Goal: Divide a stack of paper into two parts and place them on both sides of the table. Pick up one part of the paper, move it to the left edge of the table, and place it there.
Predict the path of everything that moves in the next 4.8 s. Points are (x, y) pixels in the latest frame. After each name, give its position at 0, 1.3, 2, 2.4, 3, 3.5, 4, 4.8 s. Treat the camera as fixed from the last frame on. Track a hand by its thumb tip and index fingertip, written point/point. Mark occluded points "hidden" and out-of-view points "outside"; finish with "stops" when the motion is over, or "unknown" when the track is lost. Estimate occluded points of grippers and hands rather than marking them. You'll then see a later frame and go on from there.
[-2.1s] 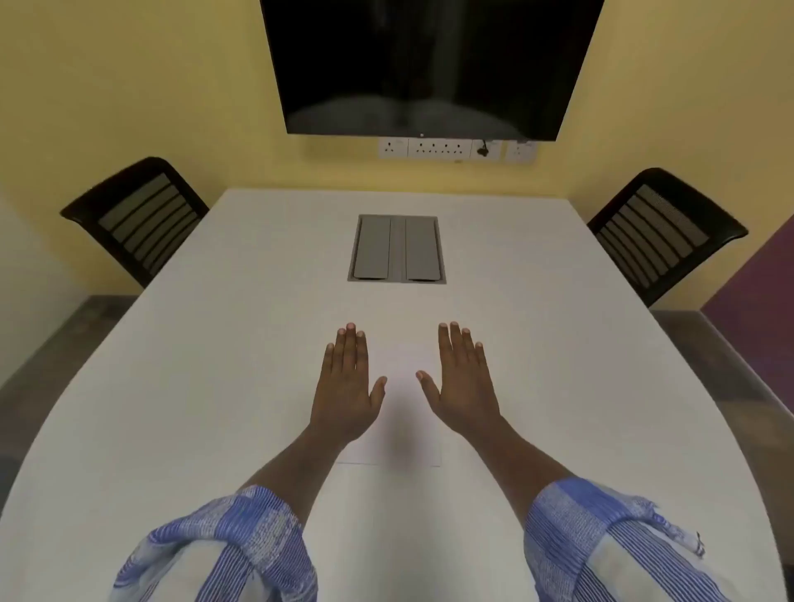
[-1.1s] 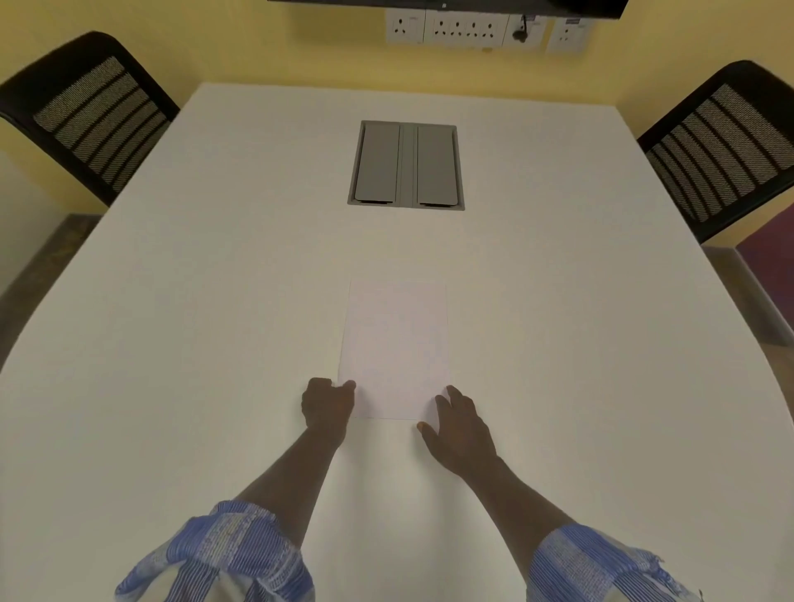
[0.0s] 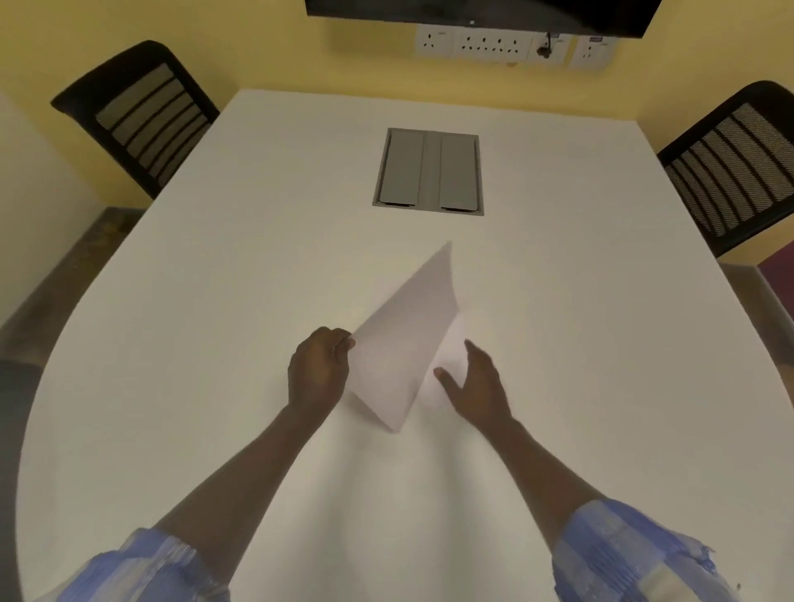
white paper sheet: (403, 340) (176, 416) (161, 426) stops
white paper sheet: (444, 366) (444, 366) (444, 366) (444, 366) (444, 366) (444, 366) (444, 366) (417, 337)
left hand: (341, 341)/(346, 344) (100, 466)/(94, 465) (127, 464)/(67, 457) (141, 472)/(91, 459) (143, 472)/(84, 456) (364, 442)/(331, 403) (423, 433)/(382, 399) (400, 357)/(393, 371)
right hand: (440, 372)/(471, 344) (249, 363)/(255, 368) (231, 382)/(234, 388) (210, 409)/(229, 368) (228, 413)/(238, 369) (409, 405)/(434, 370) (438, 421)/(459, 386) (438, 420)/(458, 386)

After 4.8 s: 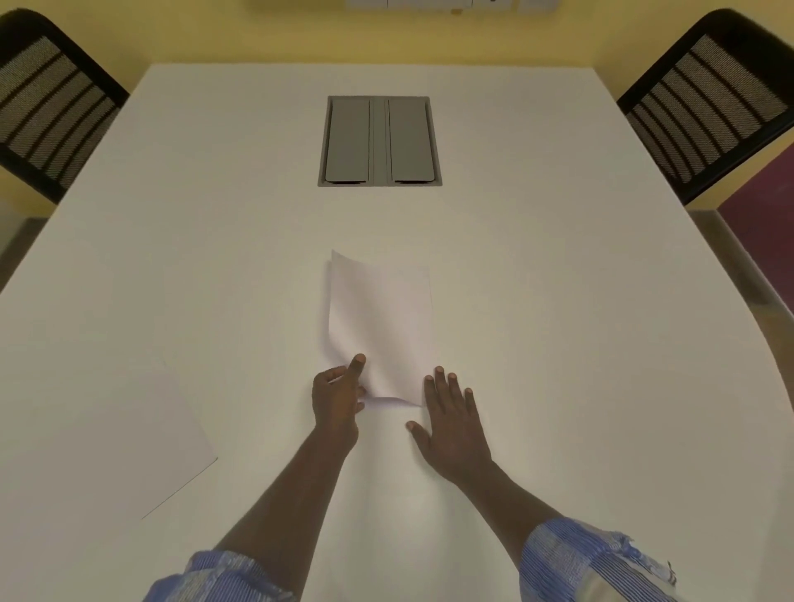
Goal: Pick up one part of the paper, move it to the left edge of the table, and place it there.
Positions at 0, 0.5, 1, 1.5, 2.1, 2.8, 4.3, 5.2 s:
white paper sheet: (381, 329) (392, 329) (440, 423) outside hidden hidden outside outside
left hand: (362, 356)/(357, 372) (391, 340)/(363, 339) (338, 348)/(360, 345) outside unknown
right hand: (412, 420)/(432, 378) (404, 396)/(434, 352) (518, 433)/(506, 418) outside unknown

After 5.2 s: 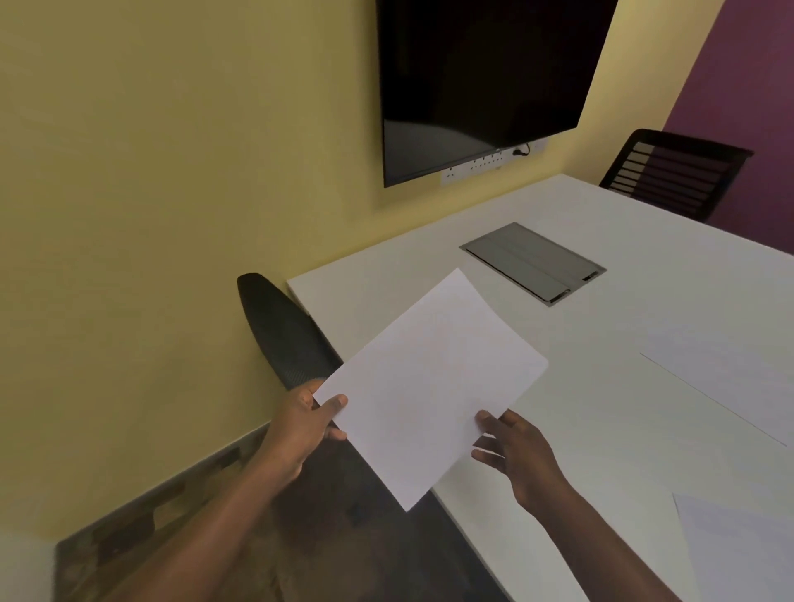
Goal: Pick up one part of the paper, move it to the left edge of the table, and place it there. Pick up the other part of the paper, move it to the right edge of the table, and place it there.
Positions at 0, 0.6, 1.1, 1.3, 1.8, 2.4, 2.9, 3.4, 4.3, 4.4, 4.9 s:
white paper sheet: (431, 382) (406, 255) (395, 247) (394, 243) (387, 243) stops
left hand: (343, 392)/(342, 385) (359, 311)/(356, 305) (369, 312)/(361, 312) (391, 332)/(381, 300) (394, 355)/(386, 321) (398, 352)/(388, 318) (466, 351)/(465, 317) (594, 524)/(612, 440) outside outside outside
right hand: (480, 413)/(475, 413) (451, 333)/(453, 339) (441, 340)/(443, 338) (439, 342)/(440, 341) (435, 335)/(451, 335) (429, 345)/(447, 329) (468, 353)/(497, 335) (615, 535)/(709, 527) unknown

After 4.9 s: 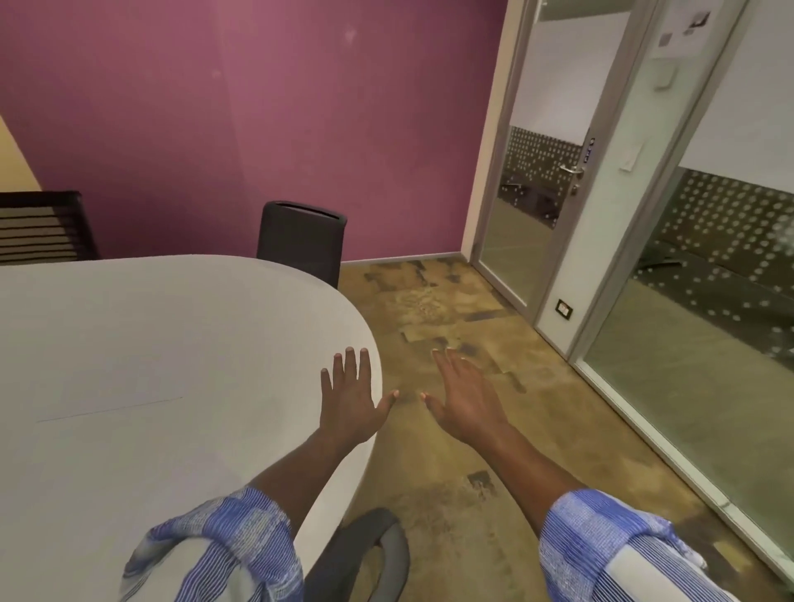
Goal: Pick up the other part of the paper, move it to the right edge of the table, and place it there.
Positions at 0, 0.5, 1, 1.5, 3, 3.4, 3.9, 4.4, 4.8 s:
white paper sheet: (118, 379) (118, 379) (118, 379) (118, 379) (118, 379) (134, 370) (135, 359) (132, 360) (131, 369)
left hand: (394, 389)/(360, 350) (407, 321)/(372, 299) (343, 290)/(311, 283) (295, 277)/(256, 300) (205, 349)/(184, 377) (198, 351)/(169, 371) (165, 367)/(145, 394) (154, 356)/(134, 390) (156, 390)/(162, 396)
right hand: (422, 392)/(439, 348) (430, 311)/(432, 280) (360, 275)/(357, 257) (305, 271)/(294, 260) (209, 349)/(194, 351) stops

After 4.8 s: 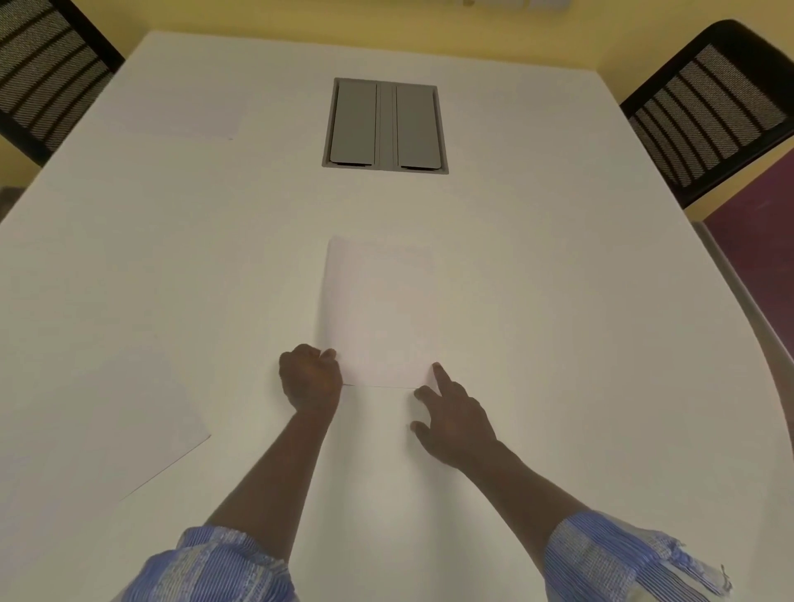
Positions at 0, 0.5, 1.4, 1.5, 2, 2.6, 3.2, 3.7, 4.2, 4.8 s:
white paper sheet: (381, 312) (371, 317) outside outside hidden hidden outside outside outside (670, 78)
left hand: (330, 353)/(323, 362) (302, 354)/(303, 345) outside/(689, 599) outside outside outside outside outside outside (606, 124)/(601, 122)
right hand: (414, 421)/(418, 392) (418, 423)/(422, 390) outside outside unknown

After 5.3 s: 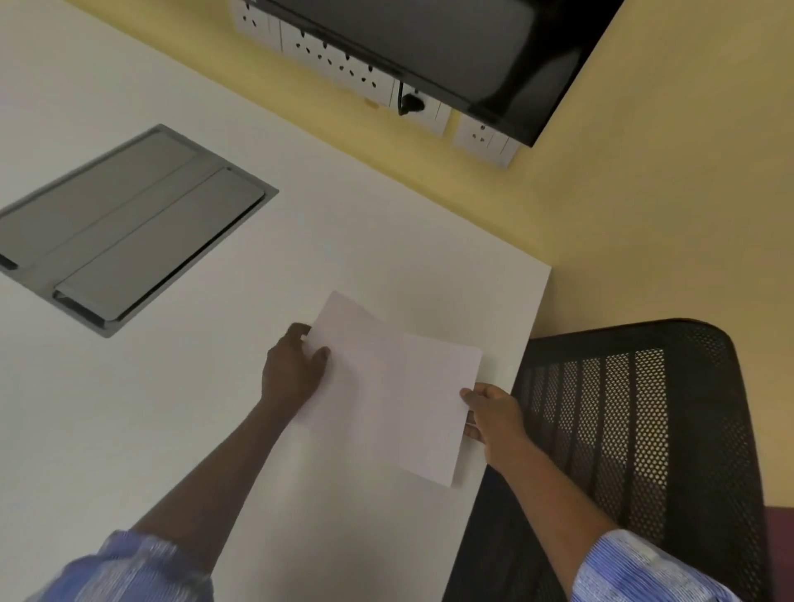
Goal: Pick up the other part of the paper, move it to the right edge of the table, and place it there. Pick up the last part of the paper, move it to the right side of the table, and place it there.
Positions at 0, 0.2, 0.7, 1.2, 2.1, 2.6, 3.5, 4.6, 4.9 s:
left hand: (326, 350)/(309, 336) (360, 382)/(322, 338) (377, 396)/(343, 350) (378, 393)/(342, 346) outside unknown
right hand: (460, 393)/(458, 393) (459, 401)/(457, 400) (419, 424)/(438, 383) (421, 418)/(442, 375) outside unknown

